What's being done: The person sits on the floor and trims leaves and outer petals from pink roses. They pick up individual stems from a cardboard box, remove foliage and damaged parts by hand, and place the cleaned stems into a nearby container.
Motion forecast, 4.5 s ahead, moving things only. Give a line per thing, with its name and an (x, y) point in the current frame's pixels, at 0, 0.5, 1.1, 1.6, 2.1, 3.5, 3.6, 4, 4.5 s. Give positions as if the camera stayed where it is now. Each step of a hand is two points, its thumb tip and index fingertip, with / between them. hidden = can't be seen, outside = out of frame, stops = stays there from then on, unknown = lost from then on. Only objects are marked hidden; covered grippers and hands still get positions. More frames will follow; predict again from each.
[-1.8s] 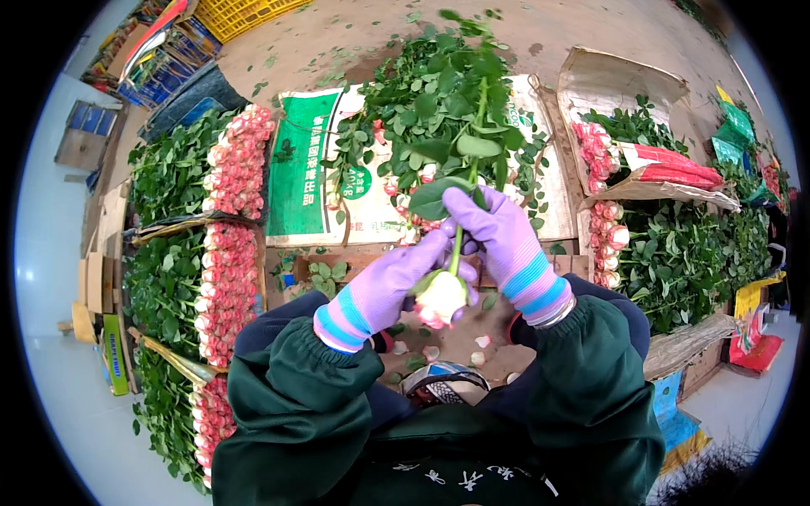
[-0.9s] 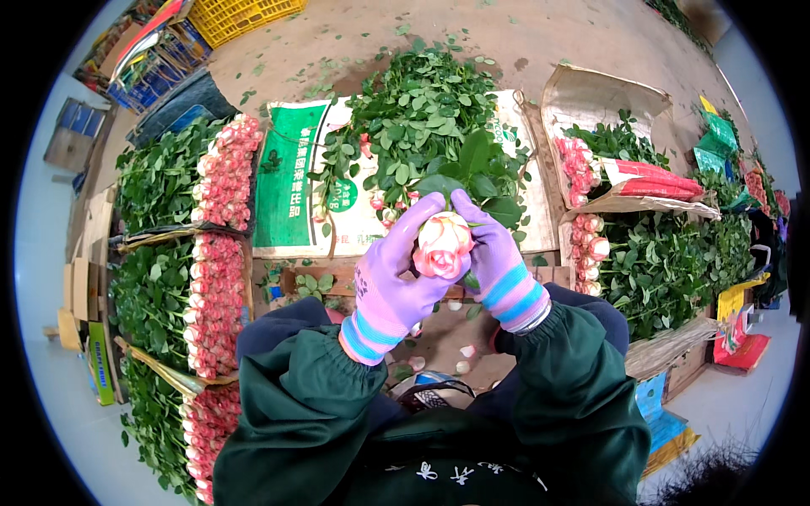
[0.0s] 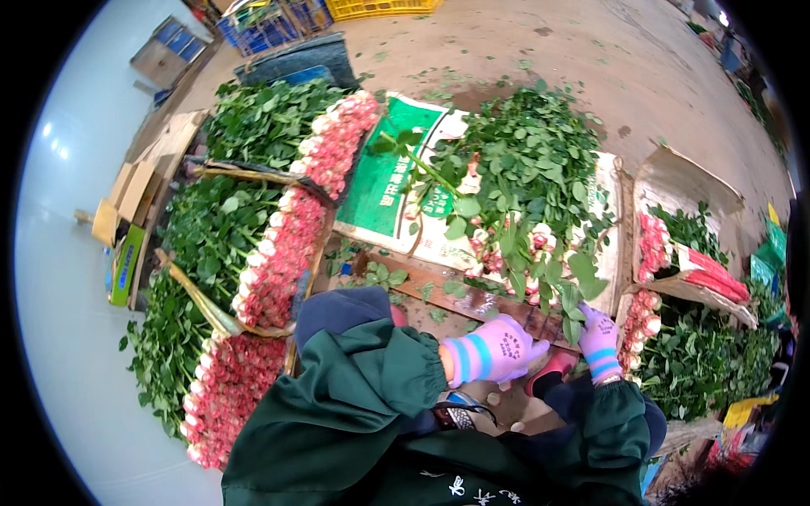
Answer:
pink rose stem: (506, 234) (460, 295) (451, 307) (456, 289) (319, 81) hidden hidden hidden hidden
pink rose stem: (430, 171) (430, 171) (430, 171) (430, 171) (430, 171) (437, 170) (438, 170) (402, 161) (529, 168)
left hand: (520, 370)/(538, 344) (509, 375)/(515, 351) (494, 376)/(505, 349) (474, 369)/(472, 351) (374, 141)/(376, 155) (413, 211)/(402, 211) (412, 213)/(403, 215) (360, 190)/(353, 194) (512, 241)/(522, 250)
right hand: (581, 326)/(578, 303) (548, 343)/(544, 335) (510, 327)/(510, 332) (512, 327)/(505, 323) (490, 258)/(489, 200) (520, 316)/(520, 291) (521, 318)/(521, 294) (510, 338)/(509, 311) (535, 267)/(528, 253)

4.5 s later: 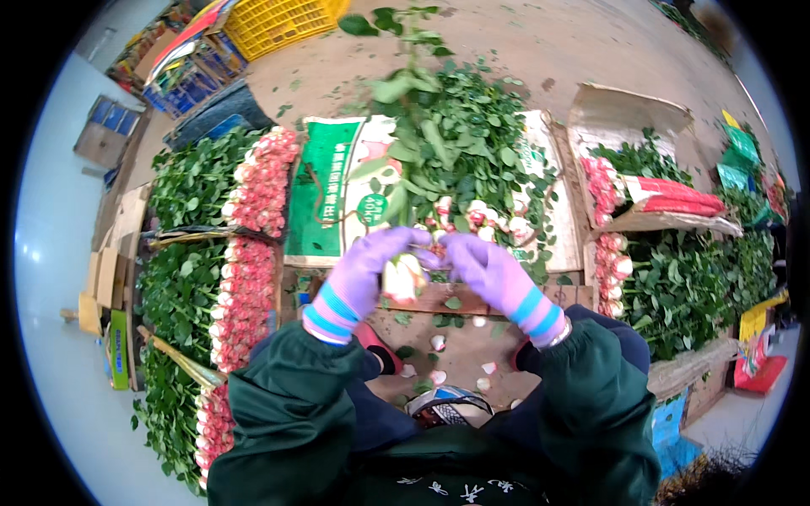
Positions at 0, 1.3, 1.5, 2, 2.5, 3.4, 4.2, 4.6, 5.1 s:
pink rose stem: (408, 158) (507, 214) (472, 191) (436, 254) (417, 295) (417, 307) (253, 139) (200, 177) hidden
left hand: (408, 235)/(429, 239) (506, 336)/(523, 277) (471, 351)/(493, 309) (469, 348)/(488, 315) (462, 356)/(483, 328) (452, 366)/(462, 338) (306, 189)/(308, 190) (226, 188)/(228, 204) (271, 175)/(257, 177)
right hand: (448, 251)/(446, 239) (502, 221)/(477, 213) (507, 271)/(510, 265) (533, 300)/(528, 283) (524, 311)/(522, 303) (482, 308)/(481, 312) (398, 266)/(389, 200) (437, 281)/(427, 248) (442, 314)/(438, 290)

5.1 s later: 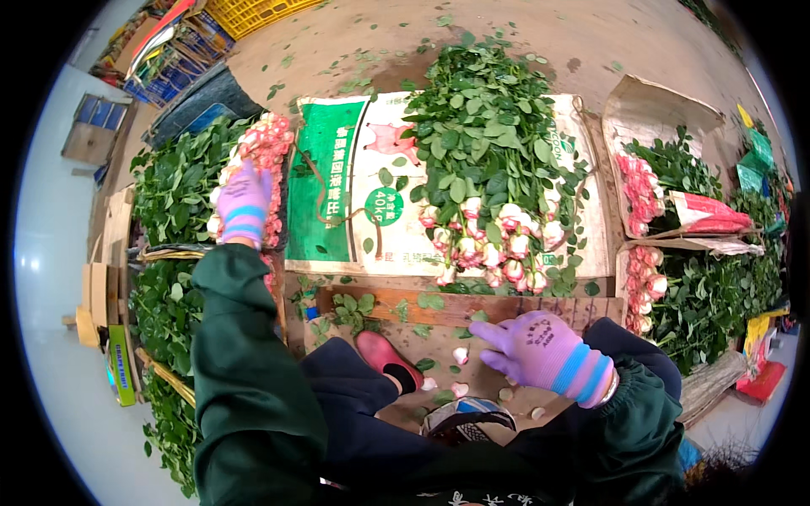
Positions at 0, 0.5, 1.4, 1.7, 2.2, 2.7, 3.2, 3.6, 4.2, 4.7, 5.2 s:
pink rose stem: hidden (437, 162) (392, 193) (394, 190) (414, 254) (363, 199) (494, 228) (534, 191) (596, 219) (584, 243) (606, 261)
pink rose stem: hidden hidden hidden hidden (475, 167) (405, 169) (532, 231) (549, 193) (635, 208) (623, 222) (639, 249)
left hand: (269, 172)/(252, 174) (457, 201)/(435, 195) (390, 216)/(397, 218) (399, 186)/(399, 187) (412, 315)/(419, 315) (378, 261)/(361, 252) (491, 278)/(476, 256) (501, 282)/(513, 243) (559, 336)/(575, 255) (590, 390)/(627, 308) (579, 402)/(638, 339)
right hand: (487, 355)/(481, 325) (513, 361)/(512, 340) (503, 368)/(508, 347) (493, 359)/(492, 336) (459, 205)/(485, 174) (420, 206)/(427, 219) (505, 273)/(511, 290) (508, 269)/(515, 276) (644, 193)/(614, 189) (635, 251)/(607, 212) (660, 277)/(620, 285)

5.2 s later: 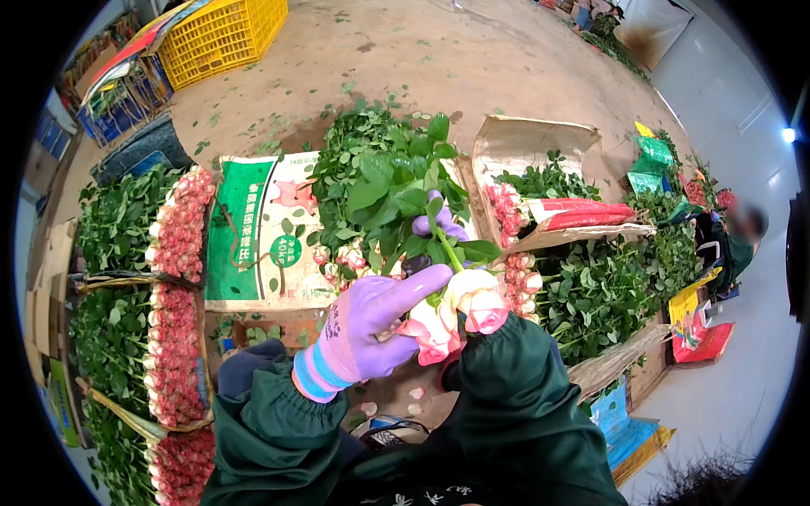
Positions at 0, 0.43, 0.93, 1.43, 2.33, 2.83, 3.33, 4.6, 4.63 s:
pink rose stem: (405, 228) (439, 219) (390, 179) (77, 429) (106, 437) hidden hidden hidden hidden
pink rose stem: (430, 215) (463, 206) (405, 166) (77, 422) (109, 431) hidden hidden hidden hidden
pink rose stem: hidden hidden hidden hidden hidden hidden (336, 213) (412, 243) (411, 242)
left hand: (414, 335)/(437, 270) (427, 331)/(453, 277) (393, 333)/(379, 335) (127, 442)/(132, 433) (134, 436)/(134, 449) (273, 263)/(256, 262) (349, 238)/(330, 240) (350, 283)/(348, 260) (354, 287)/(352, 261)
right hand: (460, 233)/(420, 241) (471, 215)/(444, 217) (377, 256)/(380, 230) (299, 364)/(283, 294) (351, 345)/(341, 313) (400, 309)/(405, 291) (422, 307)/(432, 295) (406, 250)/(385, 252) (409, 246)/(386, 247)

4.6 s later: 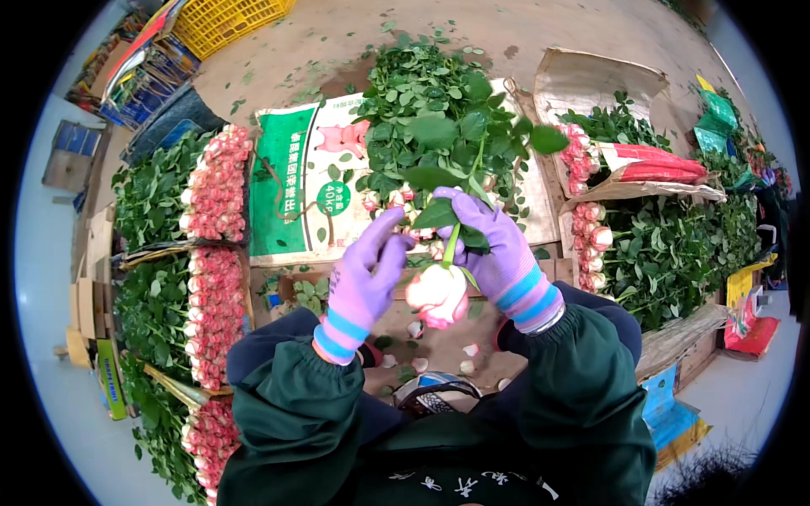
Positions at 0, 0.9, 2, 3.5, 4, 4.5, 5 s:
pink rose stem: (468, 190) (421, 177) (112, 368) hidden hidden hidden hidden
pink rose stem: hidden hidden hidden (472, 148) (469, 132) (446, 183) (463, 165)
left hand: (400, 243)/(398, 212) (445, 333)/(455, 301) (184, 413)/(187, 406) (373, 259)/(360, 250) (387, 266)/(375, 257) (412, 287)/(397, 280) (423, 276)/(417, 244)
right hand: (465, 195)/(438, 195) (474, 246)/(485, 256) (284, 364)/(256, 312) (466, 175)/(483, 171) (471, 141)/(472, 150) (463, 200)/(464, 207) (461, 172)/(452, 192)

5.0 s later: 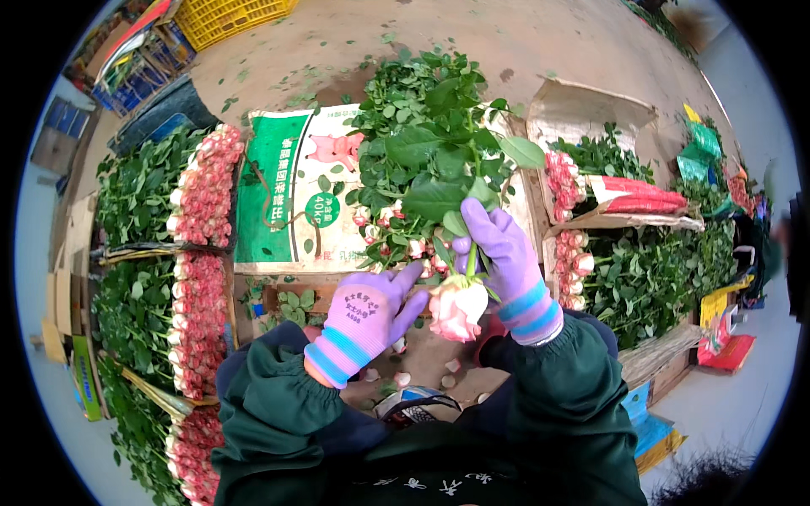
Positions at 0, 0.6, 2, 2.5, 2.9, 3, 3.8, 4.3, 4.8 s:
pink rose stem: (471, 196) (450, 195) (365, 253) (351, 301) (358, 308) (358, 312) (345, 195) (135, 367) hidden
left hand: (421, 298)/(415, 266) (435, 312)/(426, 238) (423, 349)/(436, 318) (411, 364)/(433, 334) (409, 365)/(419, 334) (403, 366)/(410, 335) (375, 345)/(364, 334) (169, 363)/(170, 375) (212, 297)/(201, 290)
right hand: (470, 204)/(457, 221) (441, 207)/(437, 222) (479, 297)/(478, 281) (436, 311)/(426, 301) (423, 322)/(427, 328) (412, 322)/(413, 325) (332, 341)/(327, 308) (357, 353)/(340, 318) (435, 308)/(437, 283)

